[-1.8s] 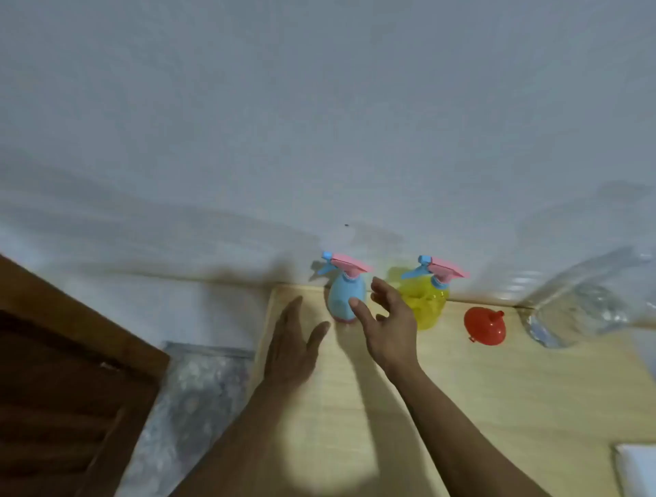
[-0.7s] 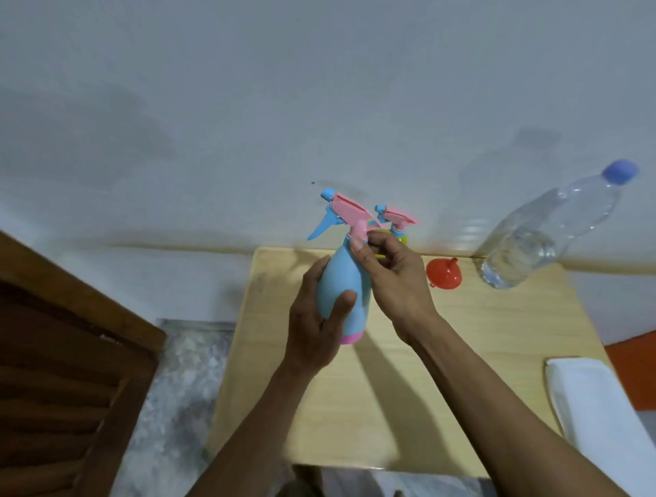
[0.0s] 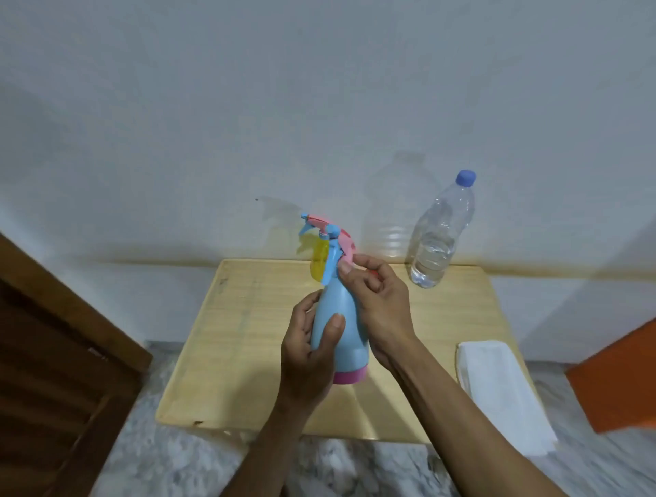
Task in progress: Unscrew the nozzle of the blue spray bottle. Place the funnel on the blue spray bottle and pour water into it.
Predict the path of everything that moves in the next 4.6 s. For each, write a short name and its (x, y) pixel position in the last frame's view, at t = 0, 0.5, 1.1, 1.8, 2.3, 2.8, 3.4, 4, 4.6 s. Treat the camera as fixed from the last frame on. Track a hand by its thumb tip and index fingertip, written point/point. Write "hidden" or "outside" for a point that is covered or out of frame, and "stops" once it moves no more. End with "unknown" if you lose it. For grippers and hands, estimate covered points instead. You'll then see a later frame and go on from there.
blue spray bottle body: (341, 331) (325, 305) (289, 294) (264, 318) (296, 316) (308, 328) stops
pink and blue spray nozzle: (341, 244) (334, 223) (294, 215) (390, 193) (355, 293) (347, 307) stops
red funnel: (379, 274) (379, 274) (379, 274) (379, 274) (379, 274) (379, 274) (379, 274) (372, 273) (361, 261)
left hand: (341, 316)/(328, 295) (322, 295)/(310, 273) (292, 288)/(277, 263) (271, 322)/(254, 290) (306, 317)/(289, 298) (321, 337)/(302, 311) stops
right hand: (339, 266)/(347, 264) (341, 239)/(323, 256) (291, 232)/(302, 234) (372, 206)/(380, 211) (354, 298)/(362, 304) (348, 311)/(356, 321) (344, 310)/(357, 321) (362, 272)/(385, 262) (351, 258)/(367, 244)

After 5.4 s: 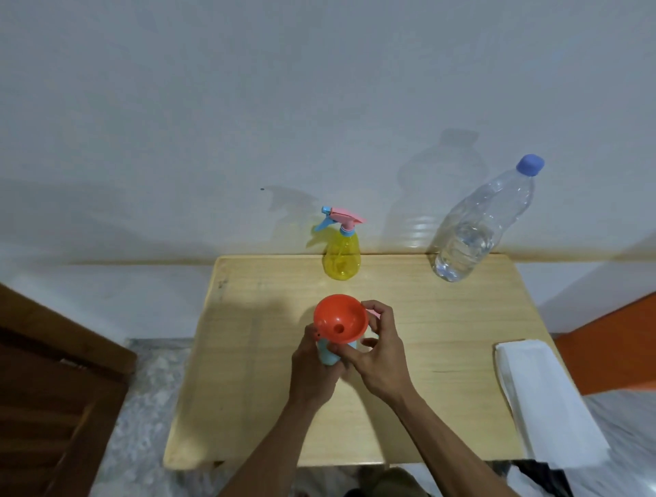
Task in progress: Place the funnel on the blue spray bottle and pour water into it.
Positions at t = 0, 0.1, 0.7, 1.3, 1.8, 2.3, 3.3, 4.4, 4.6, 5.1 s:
clear plastic water bottle: (484, 222) (484, 222) (484, 222) (484, 222) (494, 212) (517, 256) (496, 388) (486, 386) (482, 383) (480, 379)
blue bottle cap: (530, 165) (530, 165) (530, 165) (530, 165) (531, 160) (571, 199) (551, 342) (544, 342) (536, 338) (552, 336)
left hand: (346, 363)/(330, 330) (347, 367)/(330, 331) (353, 401)/(322, 376) (505, 251)/(457, 230) (522, 201)/(477, 182) (555, 251)/(506, 227) (515, 394)/(491, 352) (548, 409)/(482, 355) (536, 404)/(480, 355) (526, 399)/(485, 358)
right hand: (330, 346)/(362, 306) (328, 349)/(362, 310) (418, 359)/(440, 337) (552, 190)/(566, 177) (533, 166)/(523, 156) (577, 202)/(563, 192) (535, 349)/(552, 337) (539, 354)/(553, 334) (546, 350)/(535, 323) (567, 348)/(558, 316)

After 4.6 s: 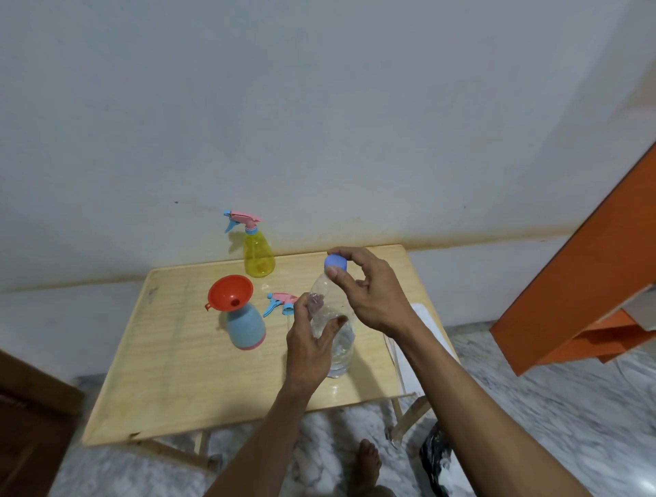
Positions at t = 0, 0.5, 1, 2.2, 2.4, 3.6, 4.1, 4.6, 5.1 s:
clear plastic water bottle: (332, 319) (333, 318) (333, 319) (331, 316) (330, 308) (318, 289) (326, 295) (325, 288) (327, 286)
blue bottle cap: (335, 264) (343, 261) (372, 322) (369, 345) stops
left hand: (344, 312)/(318, 292) (345, 314)/(323, 293) (343, 316)/(319, 293) (306, 323)/(271, 306) (243, 318)/(208, 311) (241, 303)/(217, 282) (242, 298)/(219, 277) (245, 302)/(218, 279) (245, 297)/(223, 277)
right hand: (328, 265)/(330, 253) (339, 260)/(339, 244) (368, 320)/(372, 315) (310, 334)/(351, 276) (303, 317)/(346, 265) (277, 293)/(266, 238) (285, 298)/(271, 254) stops

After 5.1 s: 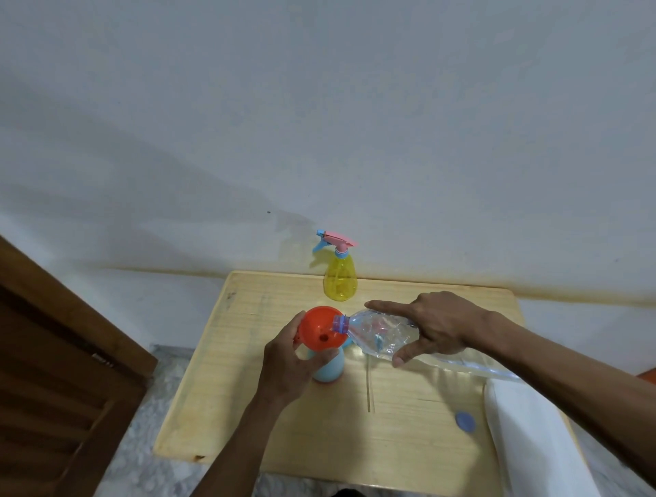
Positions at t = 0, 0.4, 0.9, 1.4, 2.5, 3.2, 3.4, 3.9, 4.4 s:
red funnel: (323, 328) (322, 329) (323, 329) (325, 329) (329, 332) (323, 330) (321, 330) (404, 351) (403, 375)
clear plastic water bottle: (428, 345) (429, 346) (431, 357) (448, 351) (483, 357) (478, 354) (476, 355) (475, 351) (478, 349)
left hand: (338, 351)/(312, 313) (339, 351)/(315, 312) (337, 351)/(323, 318) (339, 354)/(314, 314) (347, 351)/(316, 322) (343, 348)/(302, 324) (343, 343)/(302, 319) (428, 358)/(389, 342) (425, 373)/(382, 366)
right hand: (390, 359)/(368, 297) (391, 359)/(367, 298) (393, 367)/(377, 297) (423, 346)/(466, 280) (454, 363)/(514, 317) stops

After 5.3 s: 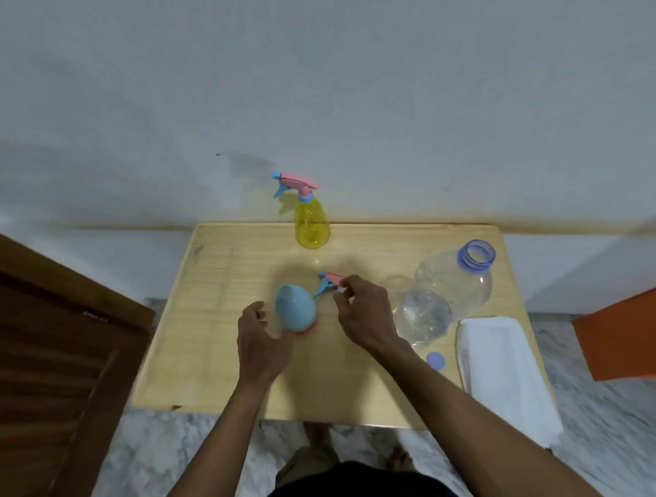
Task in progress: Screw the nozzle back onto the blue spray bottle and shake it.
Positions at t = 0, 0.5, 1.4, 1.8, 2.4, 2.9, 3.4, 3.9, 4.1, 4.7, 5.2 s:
blue spray bottle body: (295, 308) (296, 308) (295, 317) (304, 373) (261, 347) (242, 325) (251, 314) (251, 312) (255, 314) (261, 326) (278, 348)
pink and blue spray nozzle: (333, 281) (332, 280) (400, 138) (340, 222) (246, 254) (217, 216) (248, 203) (235, 210) (229, 208) (250, 222) (292, 230)
left hand: (291, 334)/(265, 308) (310, 320)/(285, 286) (308, 330)/(291, 286) (318, 399)/(297, 332) (253, 359)/(251, 307) (226, 332)/(225, 279) (233, 315)/(236, 267) (232, 317)/(240, 266) (233, 321)/(242, 267) (253, 337)/(244, 283) (273, 362)/(266, 300)
right hand: (338, 293)/(339, 284) (329, 286)/(350, 286) (370, 166)/(357, 167) (322, 257)/(311, 248) (214, 299)/(228, 288) (197, 266)/(204, 252) (221, 257)/(215, 249) (224, 255)/(229, 244) (219, 259)/(235, 232) (209, 263)/(237, 260) (249, 235)/(253, 241)

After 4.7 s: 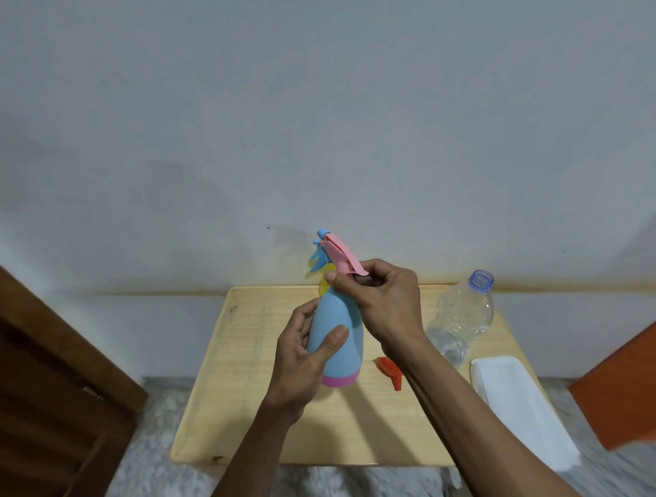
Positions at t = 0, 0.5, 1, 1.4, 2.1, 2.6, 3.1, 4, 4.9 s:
blue spray bottle body: (336, 335) (353, 350) (358, 408) (341, 496) outside outside outside (301, 490) (277, 311)
pink and blue spray nozzle: (340, 254) (362, 263) (367, 317) (369, 385) outside outside outside (318, 398) (279, 274)
left hand: (346, 328)/(328, 300) (362, 346)/(343, 312) (372, 396)/(346, 364) (349, 481)/(339, 434) outside/(217, 487) outside outside outside/(303, 424) (289, 323)/(272, 301)
right hand: (328, 272)/(340, 273) (347, 258)/(339, 267) (348, 304)/(345, 326) (352, 363)/(342, 385) outside outside outside (297, 382)/(285, 394) (273, 287)/(281, 278)

